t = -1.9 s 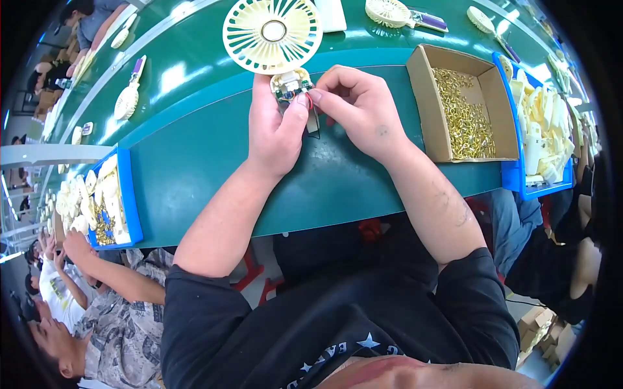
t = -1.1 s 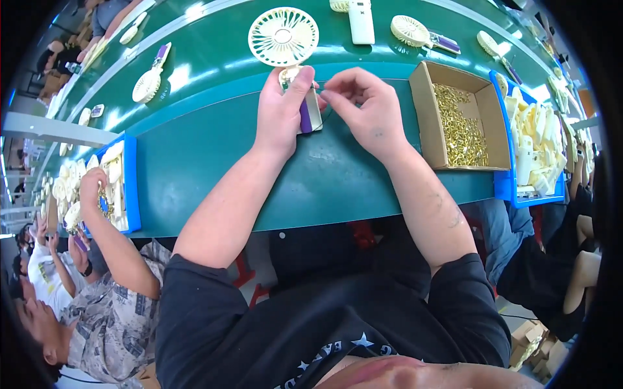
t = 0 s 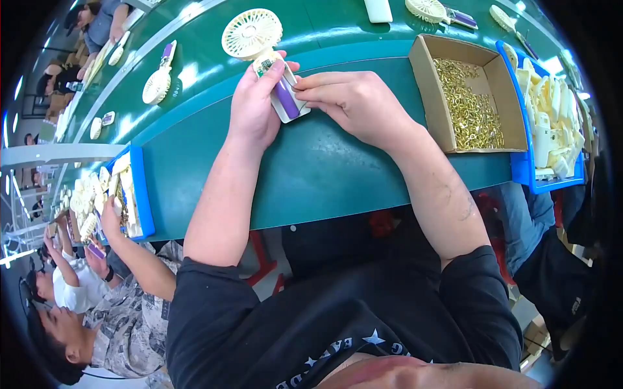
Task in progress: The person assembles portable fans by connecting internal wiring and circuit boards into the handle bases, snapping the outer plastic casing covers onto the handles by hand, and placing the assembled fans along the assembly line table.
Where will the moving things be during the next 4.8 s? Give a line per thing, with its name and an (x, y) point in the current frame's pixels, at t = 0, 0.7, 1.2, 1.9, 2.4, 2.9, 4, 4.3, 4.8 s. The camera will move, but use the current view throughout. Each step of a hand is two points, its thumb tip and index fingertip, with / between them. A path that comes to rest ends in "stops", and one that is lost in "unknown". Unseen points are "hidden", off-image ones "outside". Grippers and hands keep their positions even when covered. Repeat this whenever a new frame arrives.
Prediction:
cream handheld fan with purple battery: (264, 61) (269, 57) (265, 58) (269, 58) (261, 60) (247, 60) (245, 65) (237, 65) (233, 67)
left hand: (278, 60)/(283, 56) (286, 61)/(286, 51) (271, 56)/(281, 49) (273, 59)/(283, 49) (269, 59)/(273, 47) (244, 59)/(263, 50) (238, 63)/(259, 53) (227, 62)/(253, 54) (225, 61)/(252, 60)
right hand: (316, 105)/(304, 93) (313, 89)/(306, 81) (309, 84)/(308, 82) (314, 85)/(312, 83) (310, 85)/(307, 79) (300, 100)/(300, 80) (295, 107)/(295, 82) (298, 104)/(294, 75) (294, 117)/(288, 84)

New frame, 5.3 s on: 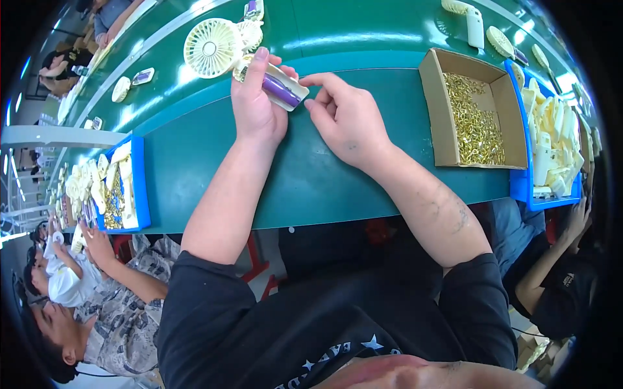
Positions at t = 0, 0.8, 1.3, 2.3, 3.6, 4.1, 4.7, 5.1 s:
cream handheld fan with purple battery: (243, 64) (274, 67) (285, 66) (277, 65) (307, 80) (292, 86) (264, 97) (267, 95)
small gold metal clip: hidden hidden hidden hidden (458, 103) (323, 86) (248, 110) (252, 107)
left hand: (260, 52)/(263, 52) (295, 65)/(290, 61) (266, 63)/(296, 73) (294, 86)/(285, 62) (315, 97)/(313, 88) (292, 106)/(275, 90) (275, 111)/(262, 99) (273, 111)/(264, 96)
right hand: (311, 107)/(307, 85) (457, 95)/(457, 89) (469, 92)/(464, 86) (297, 73)/(297, 68) (458, 106)/(457, 101) (335, 88)/(335, 74) (258, 107)/(250, 101) (260, 104)/(253, 97)

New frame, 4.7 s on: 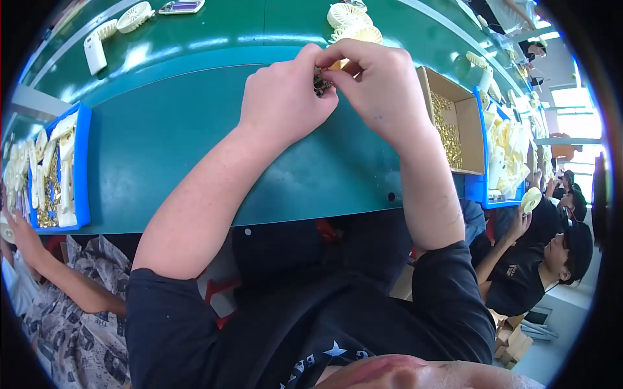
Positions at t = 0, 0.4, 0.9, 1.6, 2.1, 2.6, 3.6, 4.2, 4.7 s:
cream handheld fan with purple battery: (333, 66) (336, 65) (334, 70) (347, 68) (359, 64) (373, 69) (303, 29) (290, 28) (299, 33)
cream plastic handle cover: hidden hidden hidden hidden hidden hidden (367, 115) (337, 111) (340, 97)
left hand: (328, 85)/(318, 68) (328, 85)/(321, 66) (327, 87)/(315, 72) (343, 88)/(331, 68) (358, 87)/(345, 67) (377, 88)/(362, 75) (258, 3)/(312, 22) (243, 11)/(306, 23) (262, 18)/(313, 30)
right hand: (333, 73)/(327, 63) (330, 71)/(326, 60) (332, 76)/(331, 64) (348, 66)/(346, 63) (370, 66)/(369, 55) (514, 148)/(519, 147) (357, 136)/(383, 92) (325, 128)/(352, 91) (326, 115)/(359, 78)

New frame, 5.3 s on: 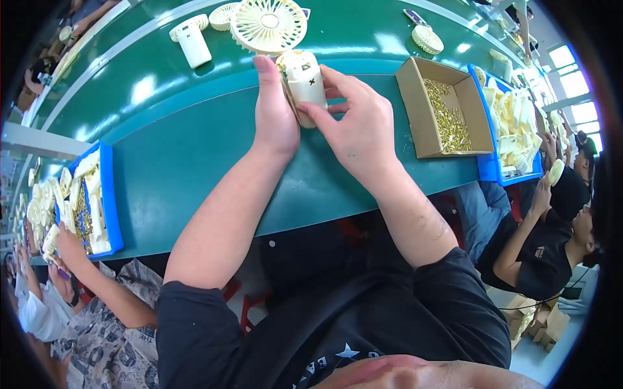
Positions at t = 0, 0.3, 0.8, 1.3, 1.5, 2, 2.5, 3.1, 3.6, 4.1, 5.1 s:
cream handheld fan with purple battery: (286, 56) (293, 50) (299, 48) (284, 44) (278, 51) (278, 54) (312, 39) (333, 30) (345, 30) (357, 26) (374, 54)
cream plastic handle cover: (307, 89) (310, 84) (317, 76) (307, 73) (300, 79) (298, 78) (328, 69) (349, 60) (356, 61) (367, 58) (352, 82)
left hand: (246, 54)/(308, 51) (258, 50)/(313, 50) (304, 54)/(307, 50) (304, 56)/(298, 44) (296, 59)/(293, 53) (307, 70)/(310, 66) (336, 69)/(340, 59) (355, 64)/(359, 54) (353, 55)/(360, 50) (362, 54)/(368, 49) (355, 98)/(323, 102)
right hand: (309, 105)/(321, 70) (311, 100)/(327, 68) (316, 96)/(329, 64) (312, 99)/(308, 97) (305, 102)/(296, 105) (308, 100)/(299, 104) (343, 87)/(327, 93) (356, 87)/(352, 74) (356, 89)/(356, 75) (362, 85)/(367, 75) (359, 80)/(344, 57)

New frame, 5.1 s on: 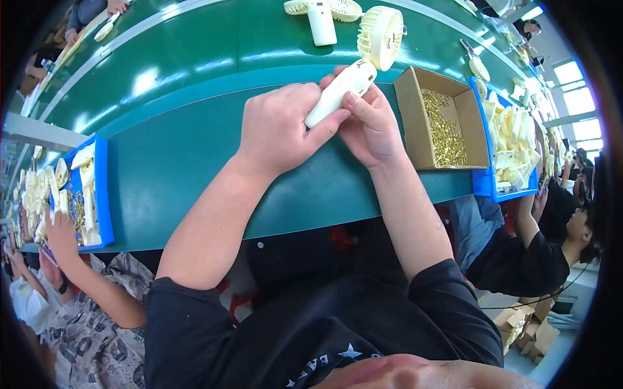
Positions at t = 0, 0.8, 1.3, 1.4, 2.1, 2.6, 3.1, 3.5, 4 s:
cream handheld fan with purple battery: (364, 66) (334, 81) (310, 51) (304, 47) (313, 46) (366, 31) (359, 6) (381, 19) (381, 19)
cream plastic handle cover: (340, 94) (321, 106) (315, 89) (312, 84) (334, 77) (368, 56) (364, 19) (386, 24) (386, 24)
cream handheld fan with purple battery: (352, 12) (352, 12) (352, 12) (352, 12) (352, 12) (352, 12) (352, 12) (352, 12) (481, 61)
left hand: (342, 112)/(309, 115) (328, 123)/(303, 119) (332, 92)/(317, 102) (325, 83)/(321, 91) (328, 55)/(352, 60) (400, 75)/(377, 54) (384, 8)/(359, 19) (445, 23)/(420, 13) (467, 59)/(462, 62)
right hand: (347, 94)/(334, 68) (326, 97)/(315, 83) (333, 83)/(320, 74) (330, 88)/(322, 76) (347, 92)/(356, 70) (387, 83)/(368, 72) (412, 116)/(403, 116) (403, 119)/(396, 120) (405, 99)/(394, 88)

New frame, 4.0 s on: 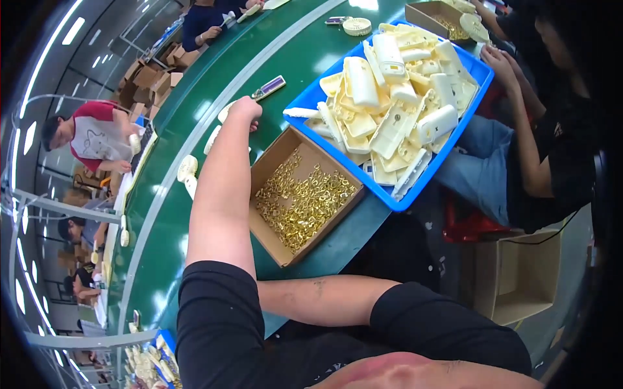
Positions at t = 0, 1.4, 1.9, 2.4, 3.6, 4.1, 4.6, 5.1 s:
cream handheld fan with purple battery: (249, 99) (183, 282) (185, 272) (185, 263) (195, 254) (197, 258) stops
left hand: (246, 113)/(251, 117) (158, 358)/(159, 352) (167, 336)/(161, 324) (172, 309)/(160, 297) (168, 301)/(167, 294) (173, 301)/(169, 294) (173, 298)/(169, 295) (169, 301)/(166, 298)
right hand: (207, 269)/(196, 273) (143, 326)/(148, 324) (147, 324)/(138, 306) (147, 299)/(139, 283) (151, 292)/(145, 278) (152, 296)/(146, 279) (153, 298)/(143, 277) (153, 300)/(138, 283)

